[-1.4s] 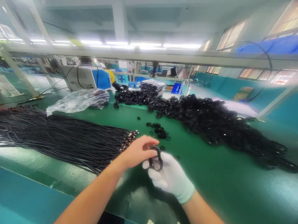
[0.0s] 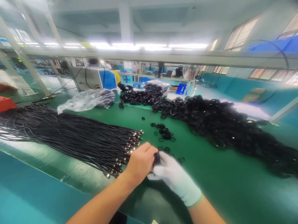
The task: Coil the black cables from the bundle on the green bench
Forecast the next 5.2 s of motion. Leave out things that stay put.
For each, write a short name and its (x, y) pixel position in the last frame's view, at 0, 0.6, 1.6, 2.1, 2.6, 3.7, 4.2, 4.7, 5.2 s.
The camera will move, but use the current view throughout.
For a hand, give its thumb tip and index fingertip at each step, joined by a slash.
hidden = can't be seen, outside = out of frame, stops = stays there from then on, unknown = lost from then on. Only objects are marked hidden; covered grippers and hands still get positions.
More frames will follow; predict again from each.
black cable: (156, 159) (158, 160) hidden hidden hidden hidden (213, 139) (213, 139) hidden
black cable: hidden hidden hidden (94, 143) (106, 142) hidden hidden (182, 187) (168, 174)
left hand: (150, 155)/(158, 153) (153, 151)/(159, 146) (110, 164)/(114, 161) (91, 144)/(97, 143) (101, 141)/(108, 139) unknown
right hand: (155, 171)/(151, 156) (161, 161)/(152, 154) unknown

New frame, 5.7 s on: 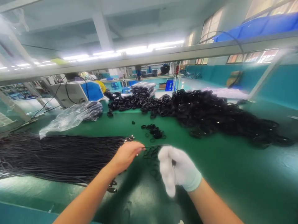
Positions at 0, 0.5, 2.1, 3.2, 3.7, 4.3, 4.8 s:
black cable: (153, 147) (165, 184) (156, 173) (155, 170) (149, 184) (148, 179) (154, 167)
left hand: (141, 148)/(146, 150) (153, 194)/(153, 198) unknown
right hand: (165, 147)/(153, 158) (172, 133)/(163, 133) (158, 161)/(143, 157) (154, 158)/(147, 156) (141, 174)/(138, 172) (143, 168)/(137, 167) (153, 151)/(146, 147)

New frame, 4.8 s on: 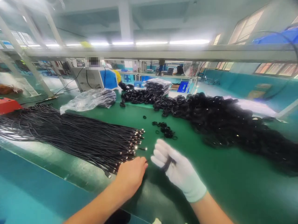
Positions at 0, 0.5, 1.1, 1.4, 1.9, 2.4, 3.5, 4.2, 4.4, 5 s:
black cable: (167, 164) (160, 171) (156, 187) (160, 189) (153, 179) (149, 192) (154, 202) (156, 172) (158, 172) (163, 173)
left hand: (146, 163)/(144, 169) (154, 171)/(151, 175) (153, 167)/(148, 167) (156, 172)/(153, 170) (147, 173)/(151, 170) (145, 184)/(145, 180) (147, 186)/(159, 187) (148, 162)/(156, 158) (152, 160)/(155, 158) (156, 161)/(153, 159)
right hand: (169, 148)/(161, 142) (156, 160)/(152, 157) (152, 180)/(148, 178) (159, 183)/(152, 181) (151, 191)/(141, 200) (143, 217)/outside (159, 194)/(142, 214) (149, 181)/(141, 168) (153, 173)/(146, 170) (157, 172)/(154, 172)

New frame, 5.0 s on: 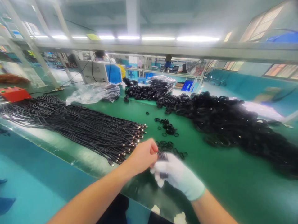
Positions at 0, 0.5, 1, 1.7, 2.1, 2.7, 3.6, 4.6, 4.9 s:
black cable: (163, 164) (179, 151) (175, 153) (175, 152) (164, 158) (175, 159) (166, 153) (162, 152) (159, 150)
black rubber band: hidden (158, 146) (164, 151) (162, 157) (165, 169) (166, 165) hidden hidden hidden
left hand: (157, 153)/(155, 151) (155, 148)/(156, 149) (167, 149)/(162, 154) (158, 164)/(165, 154) (161, 175)/(161, 159) unknown
right hand: (158, 163)/(155, 163) (175, 146)/(171, 142) (171, 150)/(167, 145) (166, 160)/(163, 146) (156, 168)/(162, 139) (168, 172)/(165, 152) (170, 144)/(158, 151) (161, 156)/(157, 147) (159, 159)/(155, 147)

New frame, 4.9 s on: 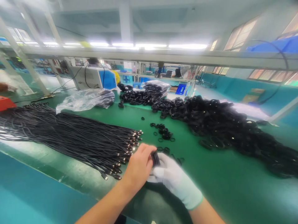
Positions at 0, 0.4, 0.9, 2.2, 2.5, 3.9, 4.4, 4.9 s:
black cable: (155, 159) (156, 161) (161, 163) (210, 140) hidden hidden hidden hidden
black cable: hidden hidden hidden hidden hidden (93, 150) (92, 135) (149, 175)
left hand: (149, 158)/(156, 152) (150, 153)/(159, 152) (156, 162)/(162, 150) (141, 155)/(143, 153) (137, 158)/(139, 155) (88, 155)/(90, 152) (81, 137)/(87, 136) (147, 177)/(148, 171)
right hand: (155, 170)/(151, 157) (156, 165)/(150, 157) (164, 156)/(152, 161) (209, 135)/(206, 135) (210, 136)/(211, 134) unknown

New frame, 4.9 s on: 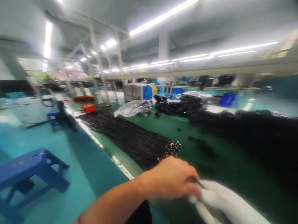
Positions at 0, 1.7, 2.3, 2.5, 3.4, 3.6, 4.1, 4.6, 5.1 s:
black cable: (198, 182) (209, 190) (221, 182) (215, 193) (208, 191) (204, 202) (211, 182) (196, 215) (208, 183)
left hand: (197, 184)/(196, 179) (203, 167)/(202, 169) (188, 190)/(186, 197) (207, 190)/(197, 189) (197, 191)/(191, 191) (200, 184)/(195, 180) (183, 179)/(182, 185) (187, 192)/(183, 186) (179, 162)/(178, 168)
right hand: (196, 187)/(187, 201) (211, 186)/(188, 179) (226, 162)/(225, 168) (213, 180)/(199, 175) (205, 178)/(193, 172) (206, 194)/(189, 191) (217, 165)/(208, 162) (195, 198)/(180, 196) (213, 167)/(201, 157)

